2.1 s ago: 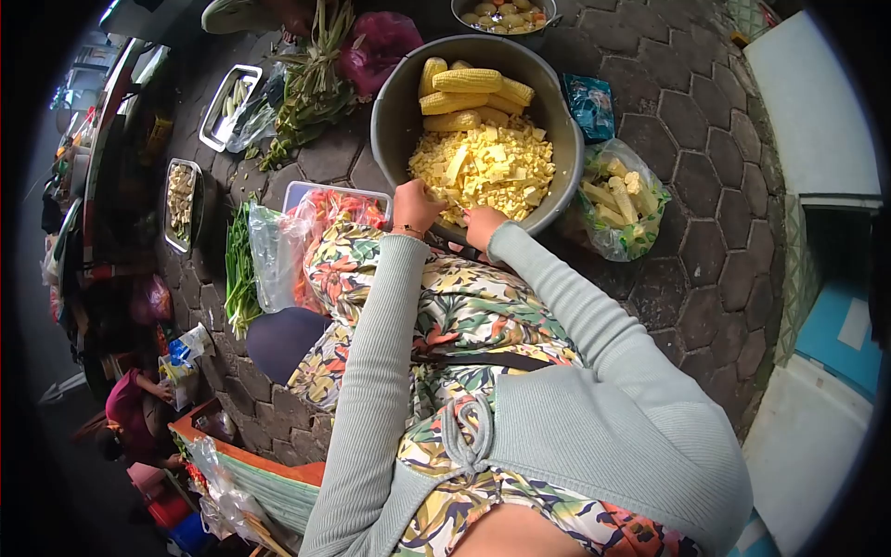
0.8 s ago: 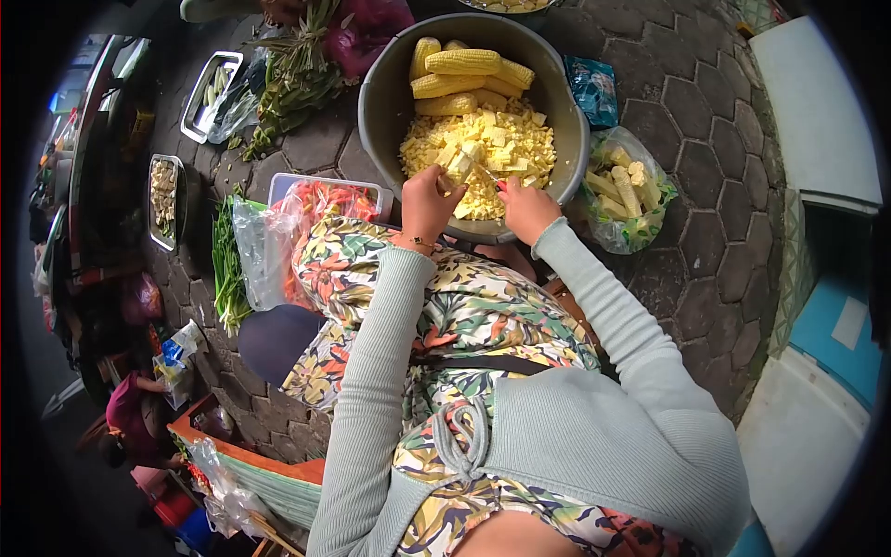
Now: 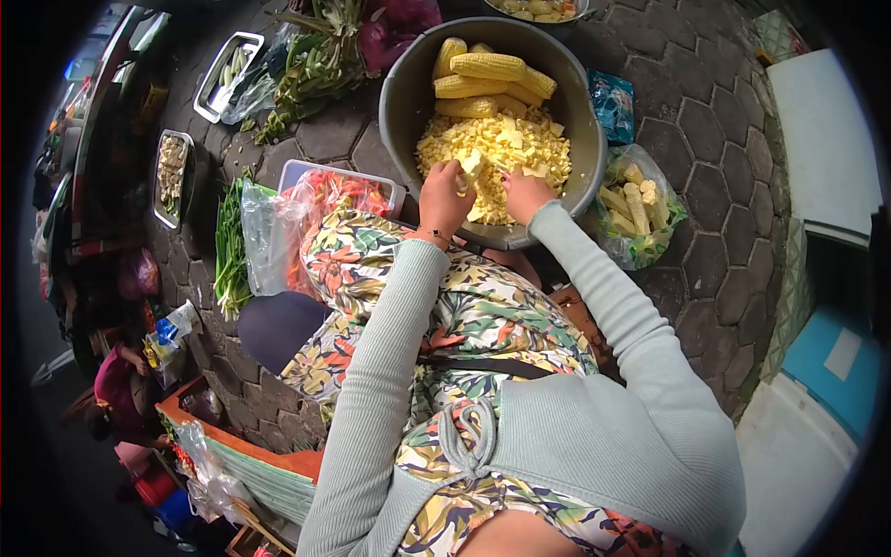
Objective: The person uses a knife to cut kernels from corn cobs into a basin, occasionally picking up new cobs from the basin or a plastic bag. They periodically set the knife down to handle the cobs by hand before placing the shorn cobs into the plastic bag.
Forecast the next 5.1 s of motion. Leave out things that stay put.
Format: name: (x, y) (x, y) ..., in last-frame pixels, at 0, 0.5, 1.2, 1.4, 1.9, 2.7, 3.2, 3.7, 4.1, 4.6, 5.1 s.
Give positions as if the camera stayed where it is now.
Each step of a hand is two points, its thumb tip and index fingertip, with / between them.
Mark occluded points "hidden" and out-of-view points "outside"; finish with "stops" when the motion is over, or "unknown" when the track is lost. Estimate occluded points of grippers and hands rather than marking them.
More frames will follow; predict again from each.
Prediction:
red-handled knife: (497, 168) (501, 164) (508, 176) (510, 179) (493, 182) (487, 185) (486, 189) (489, 185) (492, 182) (488, 184) (502, 184)
left hand: (468, 188)/(459, 174) (449, 190)/(458, 175) (462, 178)/(452, 161) (470, 183)/(450, 179) (463, 182)/(455, 170) (461, 179)/(452, 166) (464, 185)/(454, 173) (461, 184)/(459, 171) (469, 183)/(460, 162) (470, 181)/(464, 162) (462, 179)/(448, 161)
right hand: (507, 185)/(517, 183) (507, 179)/(517, 177) (504, 179)/(507, 176) (509, 191)/(516, 195) (499, 190)/(510, 191) (491, 198)/(502, 199) (495, 201)/(504, 199) (501, 186)/(506, 187) (497, 197)/(509, 195) (493, 195)/(503, 192) (506, 199)/(516, 200)

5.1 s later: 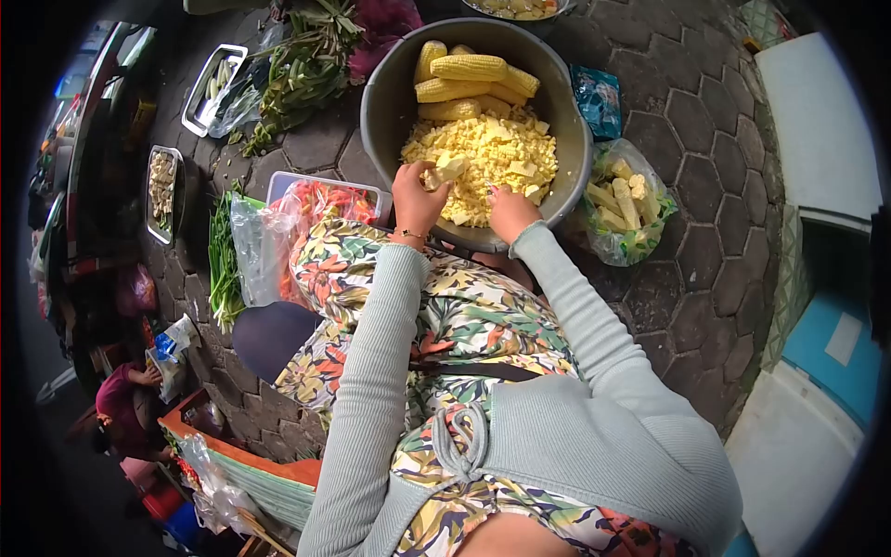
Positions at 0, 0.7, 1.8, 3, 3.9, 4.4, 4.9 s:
red-handled knife: (487, 187) hidden (472, 180) (465, 169) (484, 169) (476, 170) (473, 171)
left hand: (445, 184)/(431, 166) (439, 186)/(431, 171) (447, 170)/(434, 155) (451, 172)/(442, 160) (465, 168)/(448, 148) (454, 164)/(437, 157) (458, 170)/(443, 160)
right hand: (492, 201)/(502, 202) (489, 191)/(492, 192) (478, 193)/(492, 193) (473, 184)/(487, 183) (488, 180)/(499, 181) (480, 183)/(492, 181) (481, 188)/(493, 187)

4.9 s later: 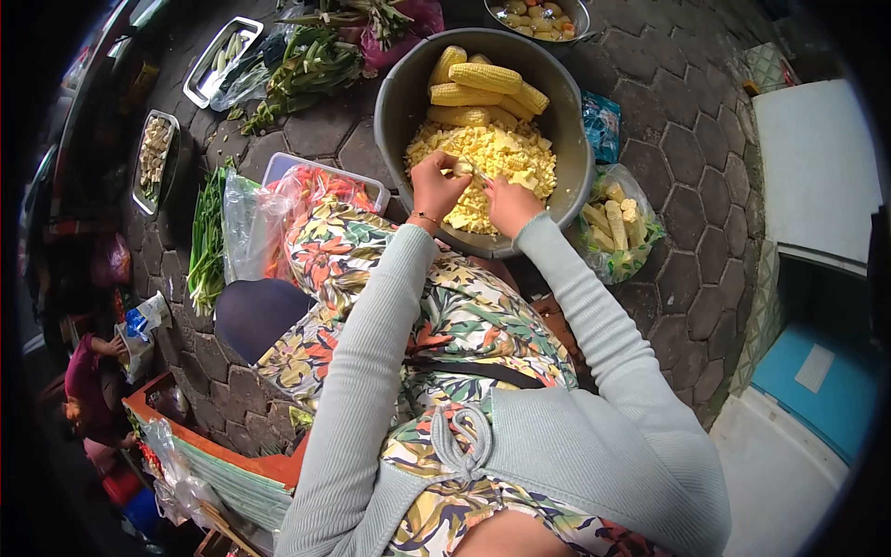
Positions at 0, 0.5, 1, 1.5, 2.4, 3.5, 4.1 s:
red-handled knife: (482, 177) (509, 182) (511, 200) (508, 200) (485, 193) hidden hidden
left hand: (467, 173)/(454, 162) (447, 156)/(433, 152) (434, 160)/(419, 147) (439, 158)/(418, 165) (457, 160)/(431, 185) (449, 160)/(428, 171) (453, 161)/(426, 180)
right hand: (488, 194)/(499, 194) (514, 198)/(520, 197) (509, 210)/(517, 217) (511, 212)/(517, 219) (487, 203)/(492, 207) stops

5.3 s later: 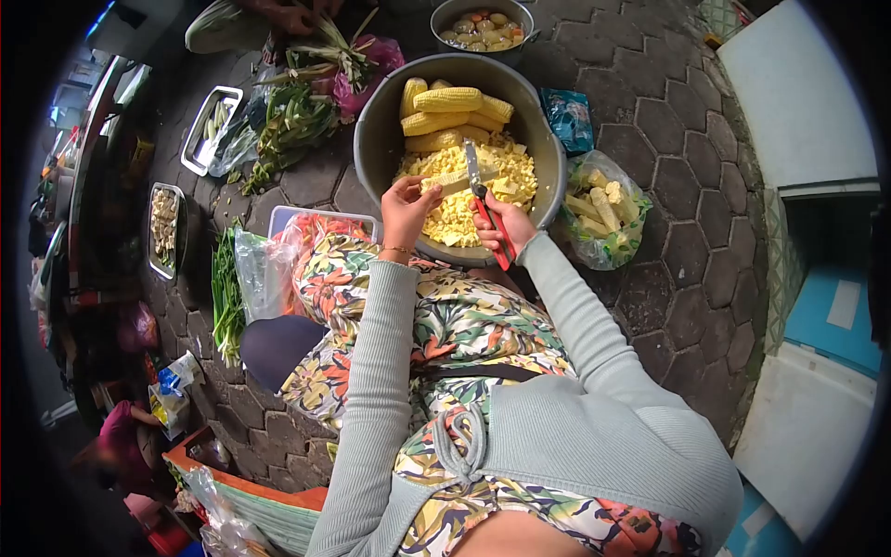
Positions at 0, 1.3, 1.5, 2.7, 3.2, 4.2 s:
red-handled knife: (480, 199) (528, 224) (530, 220) (533, 203) (537, 199) (542, 201)
partly shorn corn cob: (454, 181) (603, 217) (596, 225) hidden hidden hidden
left hand: (437, 186)/(430, 180) (607, 212)/(595, 202) (590, 224)/(590, 206) (461, 156)/(462, 148) (497, 154)/(494, 152) (482, 157)/(494, 138)
right hand: (488, 193)/(475, 212) (532, 243)/(533, 260) (534, 243)/(533, 257) (539, 201)/(526, 216) (546, 202)/(529, 213) (551, 202)/(532, 211)

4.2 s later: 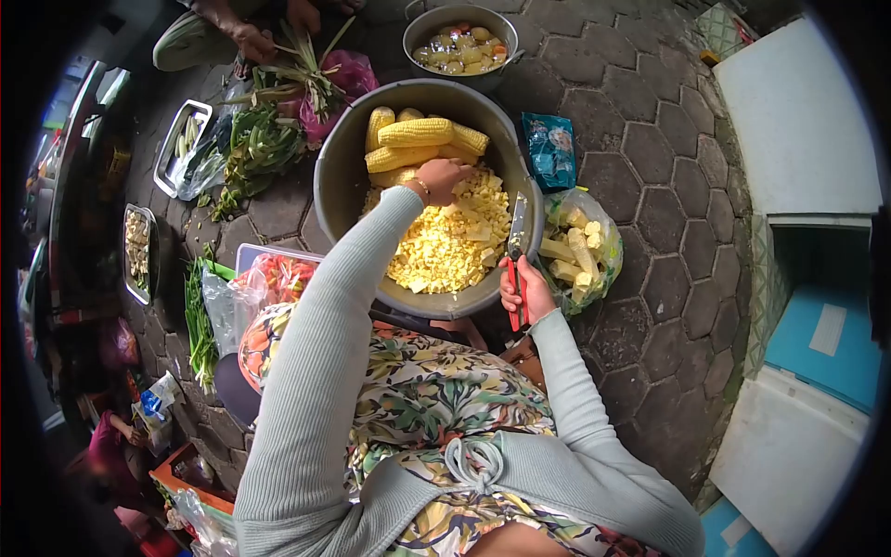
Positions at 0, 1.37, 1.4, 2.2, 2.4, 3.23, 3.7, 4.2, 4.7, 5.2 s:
red-handled knife: (515, 253) hidden hidden (446, 263) (444, 265) (443, 271) (445, 266) (444, 264) stops
left hand: (453, 197)/(468, 175) (390, 222)/(390, 205) (388, 221)/(385, 203) (424, 252)/(411, 224) (426, 253)/(411, 229) (427, 257)/(413, 238) (430, 253)/(416, 235) (433, 255)/(418, 236) (423, 249)/(403, 227) (419, 252)/(414, 230)
right hand: (525, 255)/(504, 264) (429, 248)/(442, 216) (423, 255)/(433, 221) (450, 282)/(463, 276) (449, 282)/(461, 276) (448, 289)/(457, 286) (455, 286)/(462, 279) (452, 264)/(456, 260) (465, 273)/(470, 271) (449, 279)/(460, 274)

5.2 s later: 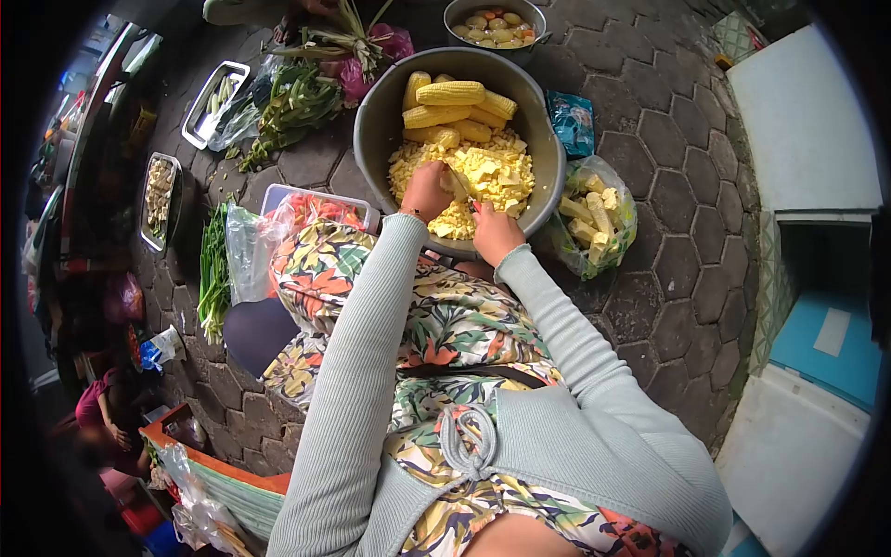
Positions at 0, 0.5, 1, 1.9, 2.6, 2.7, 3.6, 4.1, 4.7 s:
red-handled knife: (469, 199) (470, 191) (471, 192) (480, 203) (504, 199) (505, 202) (496, 207) (493, 208) (491, 191)
right hand: (476, 216)/(487, 214) (477, 210)/(487, 210) (477, 216)/(482, 214) (489, 225)/(493, 225) (508, 224)/(523, 223) (508, 229)/(524, 224) (504, 232)/(517, 227) (501, 232)/(514, 229) (499, 213)/(508, 218)

